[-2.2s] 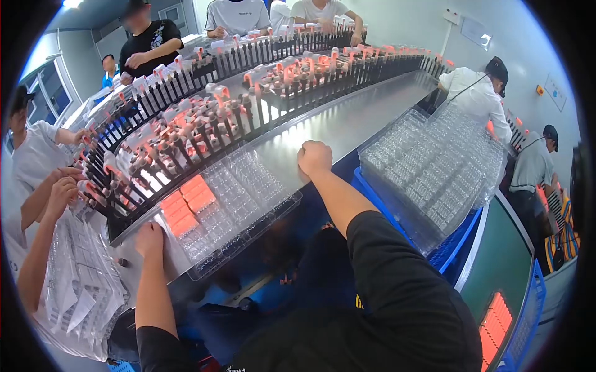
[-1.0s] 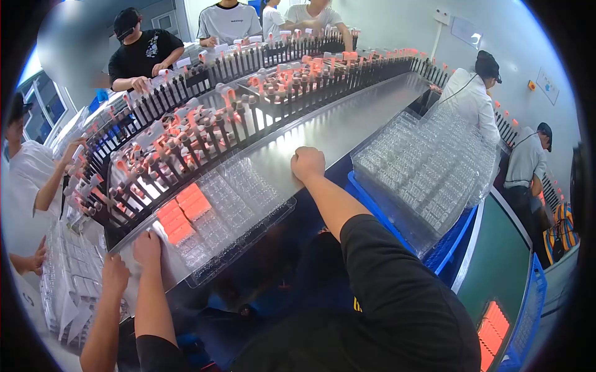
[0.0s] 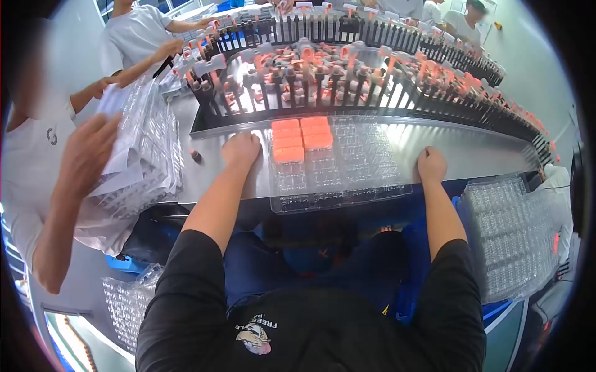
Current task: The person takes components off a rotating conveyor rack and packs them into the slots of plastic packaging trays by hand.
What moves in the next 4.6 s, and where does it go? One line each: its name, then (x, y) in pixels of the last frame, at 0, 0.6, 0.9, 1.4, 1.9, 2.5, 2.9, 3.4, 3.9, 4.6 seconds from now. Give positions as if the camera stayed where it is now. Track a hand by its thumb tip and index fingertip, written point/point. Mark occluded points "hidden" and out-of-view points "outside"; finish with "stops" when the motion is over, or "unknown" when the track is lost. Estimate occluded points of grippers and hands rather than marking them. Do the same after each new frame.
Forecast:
right hand: (425, 151)/(426, 151) (426, 151)/(427, 152) (426, 151)/(427, 153) (427, 152)/(427, 155) (427, 153)/(427, 156) (427, 152)/(427, 155) (427, 152)/(427, 155) (426, 152)/(427, 154) (445, 126)/(447, 133) (455, 78)/(451, 70)

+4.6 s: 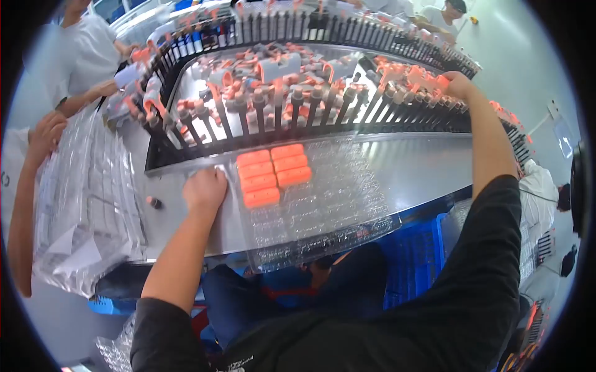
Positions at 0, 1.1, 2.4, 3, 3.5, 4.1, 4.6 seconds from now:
orange plastic component: (443, 84) (292, 190) (300, 186) stops
orange plastic component: hidden hidden (410, 75) (325, 170) (304, 197) stops
orange plastic component: hidden hidden hidden hidden (360, 63) (286, 106) (260, 211)
right hand: (444, 91)/(439, 81) (302, 197)/(299, 196) (415, 60)/(411, 68) (317, 180)/(311, 159) (362, 49)/(357, 60) (272, 136)/(267, 109) (274, 204)/(268, 193)

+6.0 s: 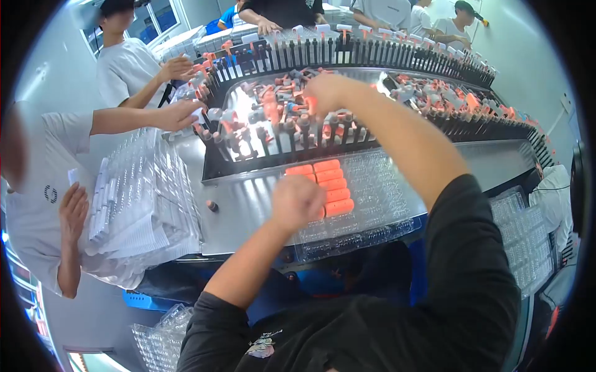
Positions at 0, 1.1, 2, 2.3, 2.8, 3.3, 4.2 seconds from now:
orange plastic component: (311, 102) (334, 216) (347, 218) stops
orange plastic component: hidden hidden (340, 93) (316, 92) (348, 228) stops
orange plastic component: hidden hidden hidden hidden hidden (403, 94) (318, 225)
left hand: (320, 189)/(310, 194) (323, 227)/(322, 207) (262, 208)/(254, 198) (268, 211)/(262, 202) stops
right hand: (322, 115)/(316, 103) (337, 229)/(335, 221) (339, 106)/(340, 98) (317, 101)/(310, 88) (359, 230)/(351, 222) (390, 90)/(401, 87) (329, 232)/(318, 216)

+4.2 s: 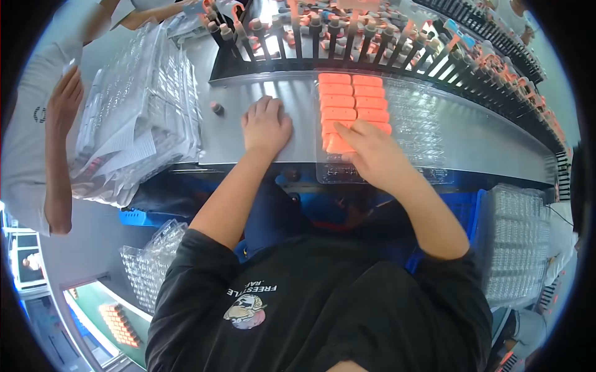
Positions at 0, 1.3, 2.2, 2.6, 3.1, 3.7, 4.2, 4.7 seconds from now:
orange plastic component: (341, 144) (330, 154) stops
left hand: (283, 116)/(279, 104) (285, 116)/(279, 106) (282, 101)/(268, 89) (280, 96)/(268, 87) (280, 94)/(267, 88) (290, 129)/(285, 118) (297, 182)/(293, 178) (287, 172)/(279, 176)
right hand: (353, 154)/(344, 132) (458, 124)/(463, 118) (454, 135)/(466, 129) stops

